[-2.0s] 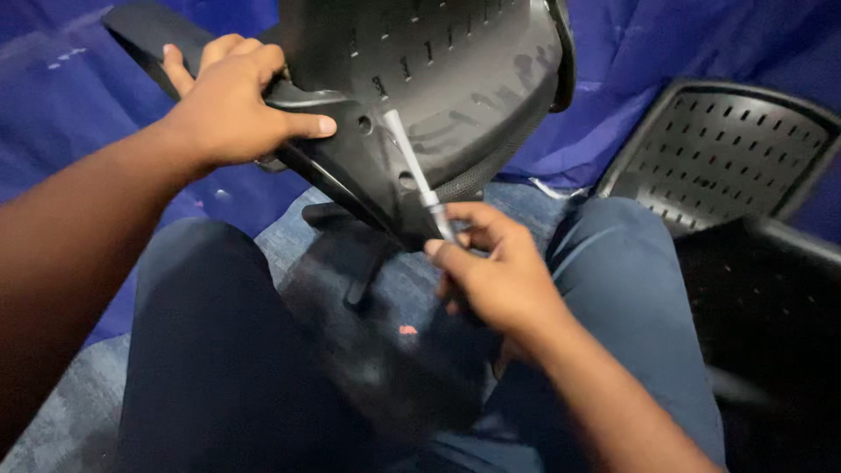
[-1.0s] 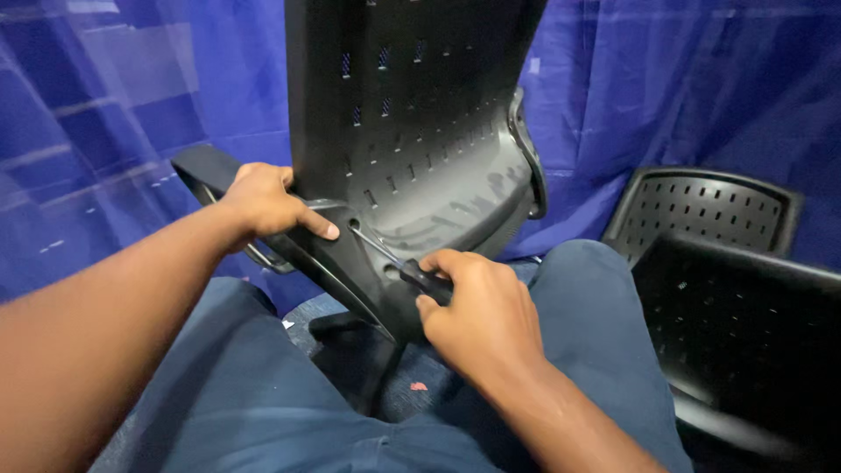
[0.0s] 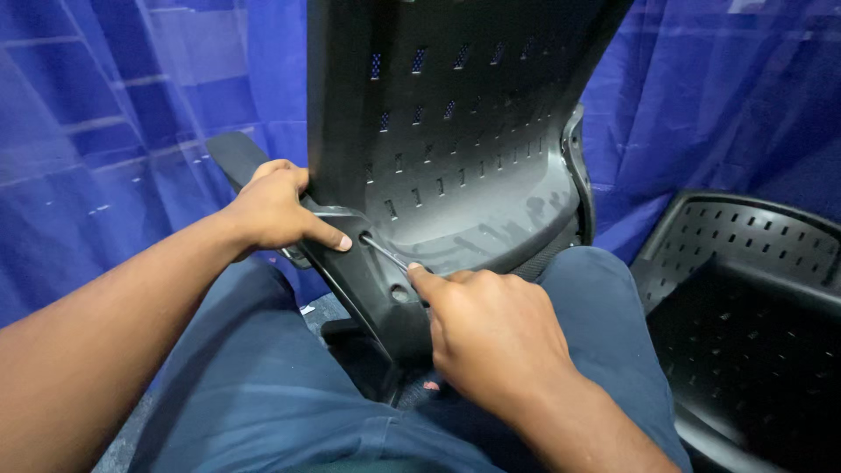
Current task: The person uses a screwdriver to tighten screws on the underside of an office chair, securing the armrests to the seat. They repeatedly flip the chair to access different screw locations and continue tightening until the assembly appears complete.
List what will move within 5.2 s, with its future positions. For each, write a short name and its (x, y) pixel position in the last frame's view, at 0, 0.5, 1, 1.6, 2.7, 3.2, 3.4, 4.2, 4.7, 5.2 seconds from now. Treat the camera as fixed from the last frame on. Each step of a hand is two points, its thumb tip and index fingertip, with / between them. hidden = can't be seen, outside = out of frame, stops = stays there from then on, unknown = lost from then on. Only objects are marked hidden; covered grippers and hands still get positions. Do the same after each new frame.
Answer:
black-handled screwdriver: (410, 269) (422, 316) (419, 300) (434, 300) (425, 288) (424, 282) (426, 284) (426, 284) (385, 268) (406, 285)
left hand: (342, 251)/(315, 200) (345, 252)/(317, 203) (343, 253)/(317, 202) (341, 254)/(320, 201) (330, 249)/(312, 205) (333, 250)/(302, 217) (338, 249)/(319, 215) (338, 249)/(320, 224) (322, 248)/(327, 210) (328, 246)/(315, 206)
right hand: (439, 312)/(417, 273) (420, 301)/(400, 292) (414, 324)/(418, 272) (435, 323)/(445, 277) (433, 313)/(430, 280) (428, 298)/(423, 274) (435, 312)/(438, 281) (435, 297)/(435, 296) (396, 282)/(402, 267) (412, 298)/(416, 301)

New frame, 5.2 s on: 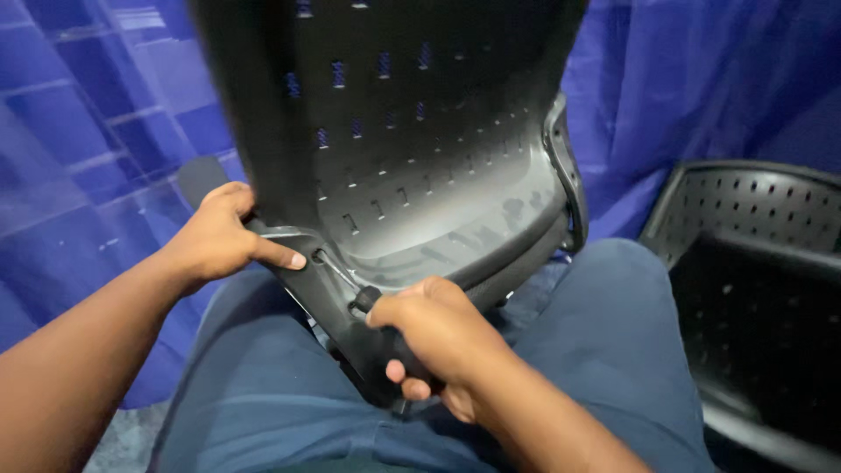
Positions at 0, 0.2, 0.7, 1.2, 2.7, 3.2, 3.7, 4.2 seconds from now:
black-handled screwdriver: (368, 302) (367, 308) (385, 300) (375, 308) (369, 309) (377, 315) (377, 317) (371, 312)
left hand: (295, 265)/(282, 224) (297, 266)/(284, 210) (298, 266)/(278, 212) (300, 263)/(282, 210) (297, 267)/(283, 209) (298, 268)/(283, 206) stops
right hand: (373, 316)/(382, 317) (362, 344)/(393, 310) (393, 320)/(397, 287) (398, 291)/(381, 320) (378, 332)/(388, 309) (382, 336)/(396, 304) (384, 338)/(387, 316) (379, 305)/(380, 319)

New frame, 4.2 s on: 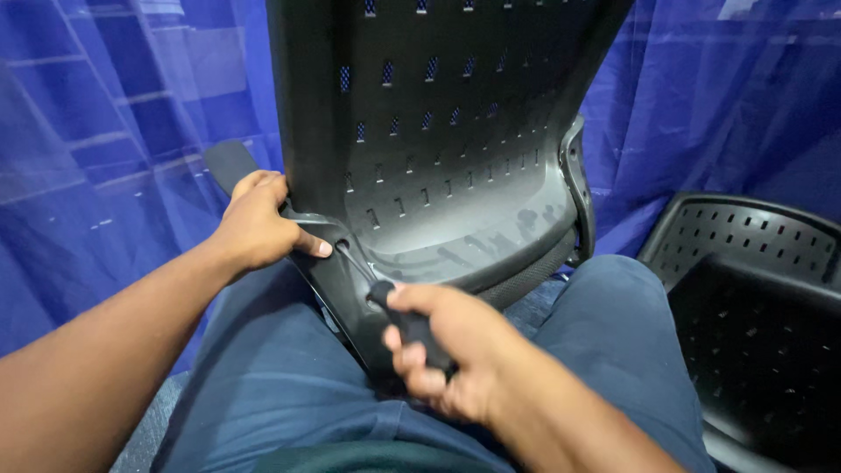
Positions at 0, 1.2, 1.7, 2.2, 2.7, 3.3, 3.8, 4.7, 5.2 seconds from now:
black-handled screwdriver: (392, 305) (445, 333) (423, 331) (430, 332) (437, 342) (444, 338) (445, 337) (444, 340) (417, 339)
black office chair with armrests: (420, 171) (428, 171) (431, 167) (434, 169) (436, 167) (437, 165) (439, 168) (435, 168) (428, 168)
left hand: (321, 255)/(305, 197) (348, 253)/(372, 273) (350, 248)/(373, 262) (351, 244)/(363, 271) (370, 260)/(363, 263) (369, 259)/(358, 266) (370, 259)/(362, 269) (364, 254)/(356, 269) (340, 255)/(327, 263)
right hand: (400, 298)/(399, 313) (451, 357)/(444, 324) (423, 341)/(427, 339) (444, 365)/(439, 331) (443, 340)/(428, 342) (447, 345)/(443, 326) (451, 344)/(437, 332) (449, 340)/(439, 332) (427, 339)/(430, 323)

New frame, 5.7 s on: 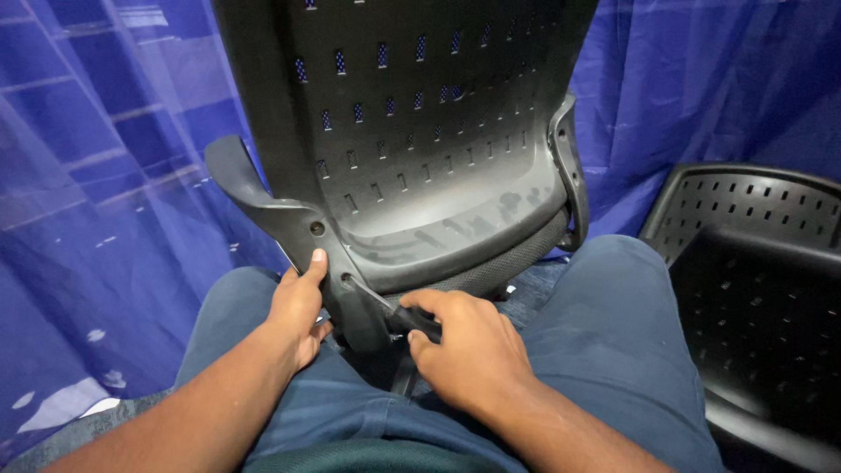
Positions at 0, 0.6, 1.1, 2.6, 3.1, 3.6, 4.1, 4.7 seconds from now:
black-handled screwdriver: (409, 318) (394, 303) (394, 305) (405, 326) (405, 321) (394, 331) (404, 325) (397, 317)
left hand: (320, 252)/(324, 257) (320, 252)/(326, 260) (318, 253)/(325, 260) (324, 254)/(334, 262) (328, 251)/(329, 264) (324, 252)/(323, 265) (326, 254)/(321, 266) (387, 293)/(296, 271)
right hand: (413, 339)/(406, 297) (407, 332)/(392, 312) (416, 339)/(380, 302) (404, 311)/(400, 330) (404, 333)/(416, 312) (399, 333)/(412, 365) (415, 347)/(414, 295) (402, 325)/(406, 342)

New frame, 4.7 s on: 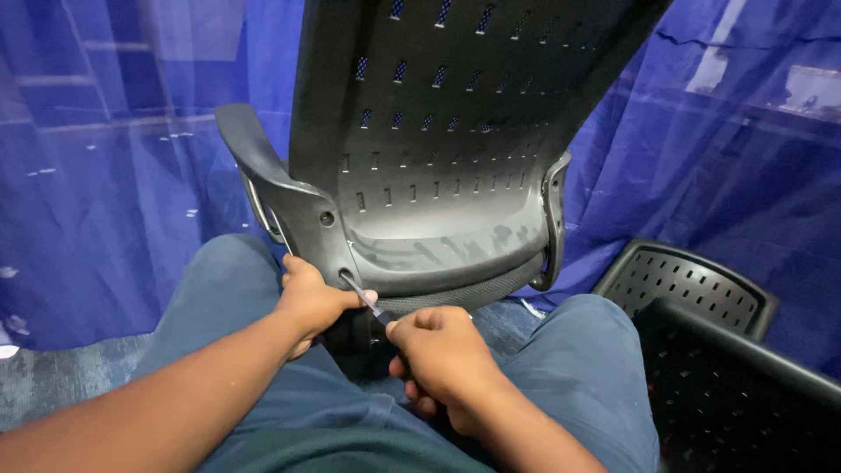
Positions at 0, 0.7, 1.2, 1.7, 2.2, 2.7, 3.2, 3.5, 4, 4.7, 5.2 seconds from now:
black-handled screwdriver: (388, 321) (366, 336) (390, 330) (381, 313) (389, 286) (388, 282) (378, 279) (393, 276) (387, 323) (367, 307) (384, 282)
black office chair with armrests: (424, 167) (395, 159) (387, 166) (379, 167) (379, 170) (385, 172) (375, 166) (381, 172) (378, 170) (378, 171) (386, 171)
left hand: (372, 296)/(283, 256) (266, 253)/(193, 206) (337, 318)/(334, 284) (387, 279)/(397, 290) (393, 289)/(398, 298) (400, 283)/(399, 285) (396, 289)/(394, 274) (386, 275)/(376, 272) (386, 308)/(402, 295) (392, 277)/(390, 314) (408, 290)/(374, 321)
right hand: (392, 328)/(391, 345) (377, 346)/(373, 357) (396, 336)/(391, 348) (421, 311)/(437, 284) (452, 262)/(485, 259) (451, 248)/(474, 241) (445, 250)/(468, 244) (446, 254)/(463, 249) (447, 251)/(464, 247) (452, 255)/(467, 248) (456, 256)/(474, 249)

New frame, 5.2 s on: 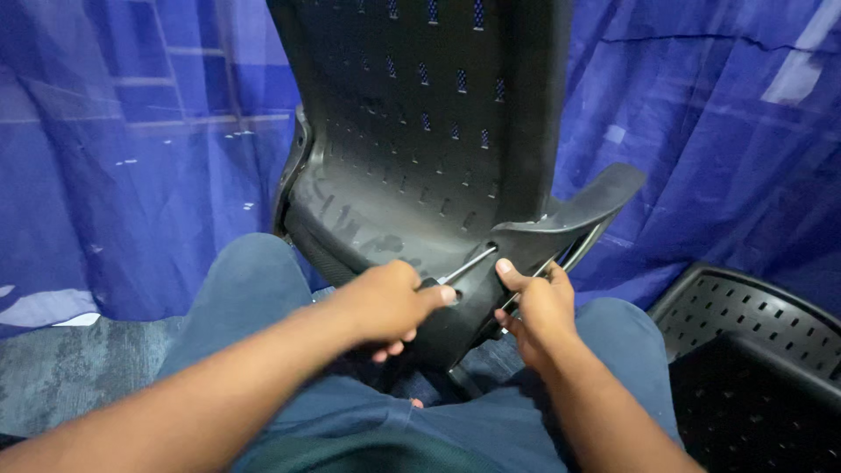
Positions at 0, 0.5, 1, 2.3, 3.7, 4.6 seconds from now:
black-handled screwdriver: (430, 285) (374, 327) (360, 335) (412, 325) (421, 358) (451, 346)
black office chair with armrests: (434, 176) (429, 176) (429, 175) (436, 178) (437, 238) (451, 243)
left hand: (453, 294)/(417, 323) (395, 300)/(382, 345) (384, 308)/(367, 348) (418, 333)/(378, 369) (427, 334)/(434, 357) (336, 312)/(345, 330)
right hand: (501, 264)/(518, 258) (496, 264)/(514, 258) (495, 263)/(512, 259) (511, 268)/(535, 260) (521, 292)/(534, 284) (426, 344)/(427, 335)

